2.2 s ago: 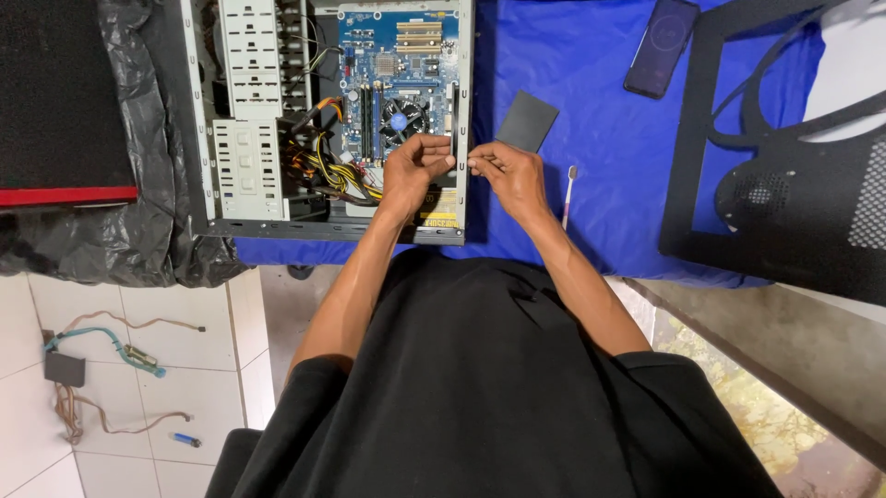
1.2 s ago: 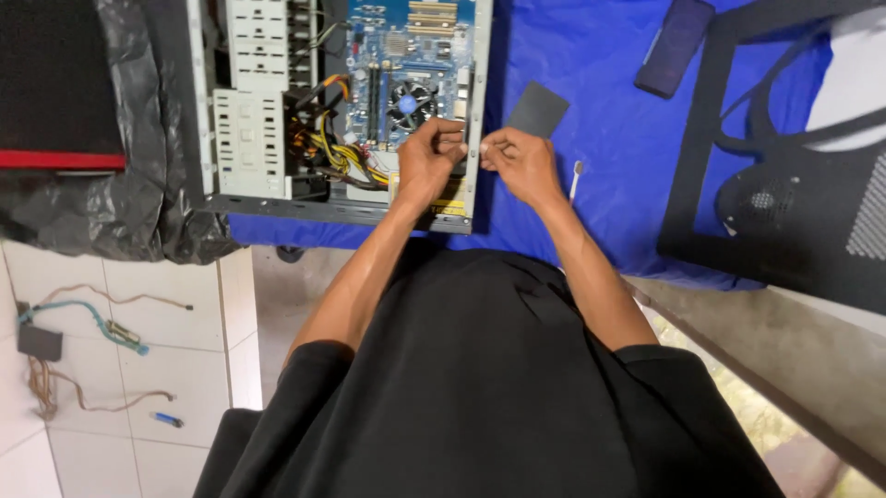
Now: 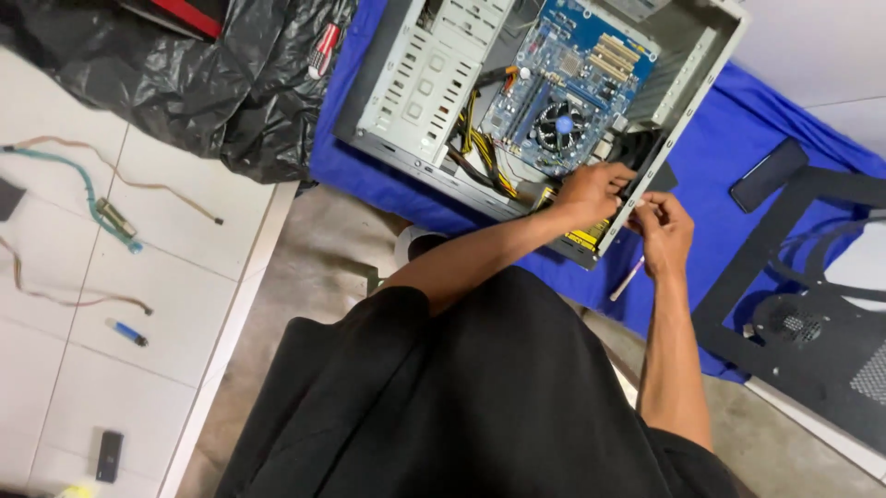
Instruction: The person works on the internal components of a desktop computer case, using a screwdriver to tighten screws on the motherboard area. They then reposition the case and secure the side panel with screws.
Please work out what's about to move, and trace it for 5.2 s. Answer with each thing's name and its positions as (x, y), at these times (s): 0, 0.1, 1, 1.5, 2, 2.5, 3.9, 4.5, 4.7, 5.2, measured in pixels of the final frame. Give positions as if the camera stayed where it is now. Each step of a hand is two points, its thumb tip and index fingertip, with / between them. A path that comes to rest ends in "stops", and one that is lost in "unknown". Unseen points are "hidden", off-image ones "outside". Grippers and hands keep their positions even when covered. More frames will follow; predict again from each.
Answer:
red and white flag-pattern screwdriver: (330, 39) (330, 39) (330, 39) (330, 39) (354, 45) (502, 42) (677, 212) (673, 217) (673, 218) (684, 210)
left hand: (620, 198)/(637, 175) (621, 202)/(641, 175) (602, 225)/(642, 199) (607, 241)/(646, 206) (599, 187)/(632, 124) (585, 232)/(610, 183) (619, 180)/(621, 164) (613, 182)/(615, 166) (612, 183)/(615, 166) (614, 185)/(619, 173)
right hand: (639, 201)/(640, 197) (640, 201)/(641, 197) (646, 209)/(637, 217) (536, 108)/(563, 90) (324, 86)/(326, 51) (499, 64)/(525, 30) (698, 223)/(705, 210) (693, 228)/(699, 216) (694, 228)/(699, 217) (700, 215)/(705, 205)

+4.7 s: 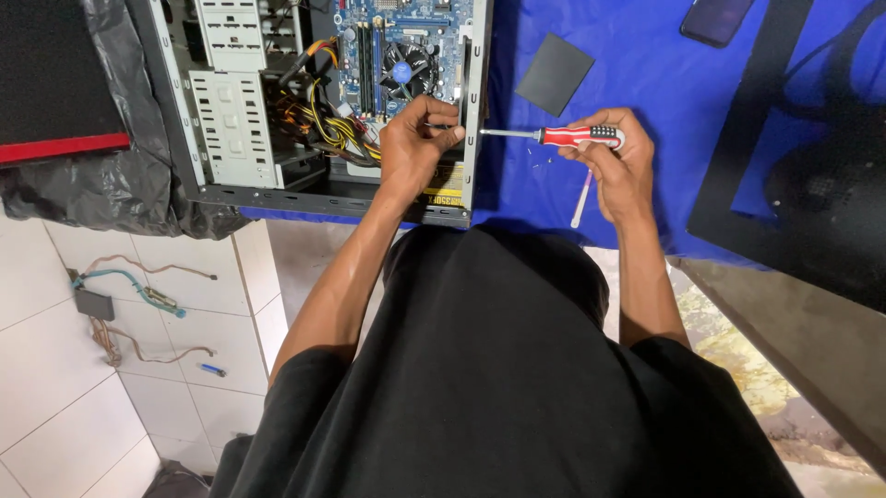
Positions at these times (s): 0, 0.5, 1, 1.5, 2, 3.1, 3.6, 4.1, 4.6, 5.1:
red and white flag-pattern screwdriver: (559, 136) (557, 127) (549, 139) (546, 142) (536, 140) (529, 153) (582, 191) (562, 161) (535, 159) (535, 159)
left hand: (464, 130)/(456, 111) (460, 135)/(457, 120) (462, 132)/(458, 120) (462, 134)/(458, 121) (460, 133)/(456, 117) (460, 123)/(456, 112) (455, 61)/(455, 49) (459, 77)/(454, 47) (457, 90)/(455, 52) (459, 92)/(455, 53)
right hand: (580, 142)/(589, 122) (571, 126)/(577, 110) (568, 141)/(583, 120) (560, 149)/(570, 128) (551, 142)/(561, 120) (551, 149)/(549, 139) (612, 183)/(599, 179) (567, 171)/(580, 149) (542, 163)/(541, 164) (540, 161)/(530, 142)

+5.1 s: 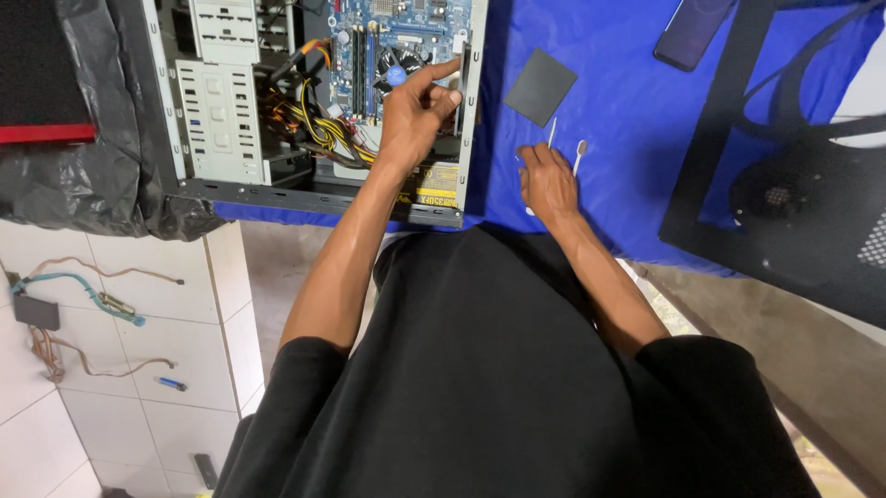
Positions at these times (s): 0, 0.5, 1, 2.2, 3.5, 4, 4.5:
black vented side panel: (792, 145) (792, 145) (792, 145) (792, 145) (856, 186) (587, 220) outside
left hand: (460, 99)/(457, 62) (458, 97)/(456, 62) (457, 96)/(458, 70) (455, 100)/(456, 71) (436, 95)/(440, 64) (276, 102)/(275, 66) (15, 138)/(2, 83)
right hand: (528, 171)/(519, 153) (530, 172)/(528, 176) (529, 176)/(521, 183) (488, 138)/(477, 134) outside unknown

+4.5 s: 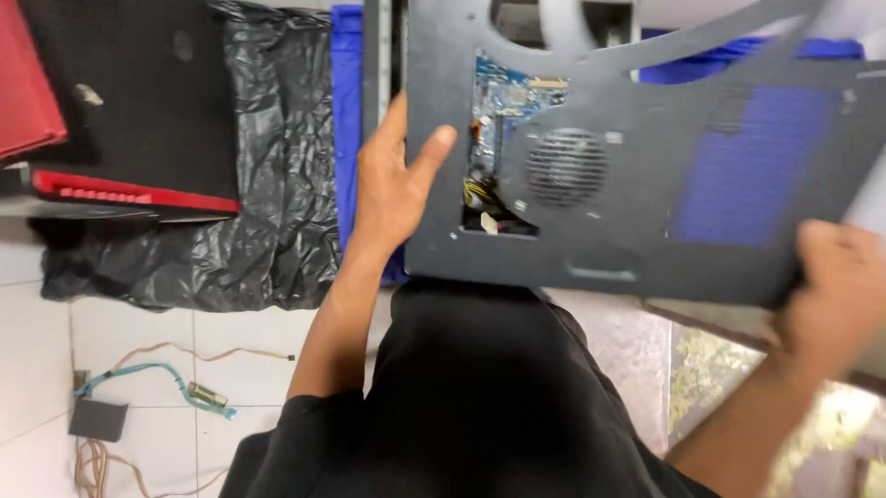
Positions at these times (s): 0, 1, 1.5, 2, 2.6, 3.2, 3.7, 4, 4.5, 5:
black vented side panel: (630, 138) (523, 117) (556, 56) (573, 86) (525, 114) (511, 115) (509, 118) (513, 126) (519, 117) (522, 120)
left hand: (444, 131)/(434, 96) (396, 126)/(389, 145) (421, 171)/(413, 127) (337, 200)/(351, 161) (396, 201)/(390, 181) (387, 200)/(379, 181) (395, 166)/(361, 146) (398, 169)/(366, 145) (395, 168)/(361, 144) (382, 202)/(360, 172)

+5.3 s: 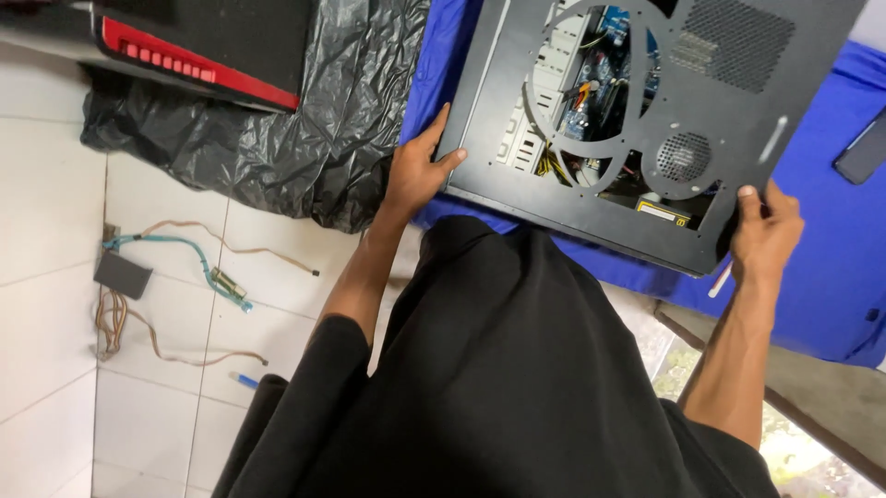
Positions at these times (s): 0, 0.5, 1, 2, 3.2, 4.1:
black vented side panel: (651, 100) (627, 104) (632, 95) (628, 115) (642, 104) (609, 90)
desktop computer case: (637, 108) (637, 108) (637, 108) (637, 108) (642, 119) (597, 97)
left hand: (462, 152)/(445, 102) (460, 158)/(448, 109) (462, 165)/(443, 104) (687, 256)/(696, 215) (460, 147)/(427, 140) (543, 40)/(471, 21)
right hand: (751, 190)/(760, 168) (746, 190)/(755, 176) (795, 171)/(775, 159) (688, 246)/(702, 223) (768, 123)/(801, 89) outside

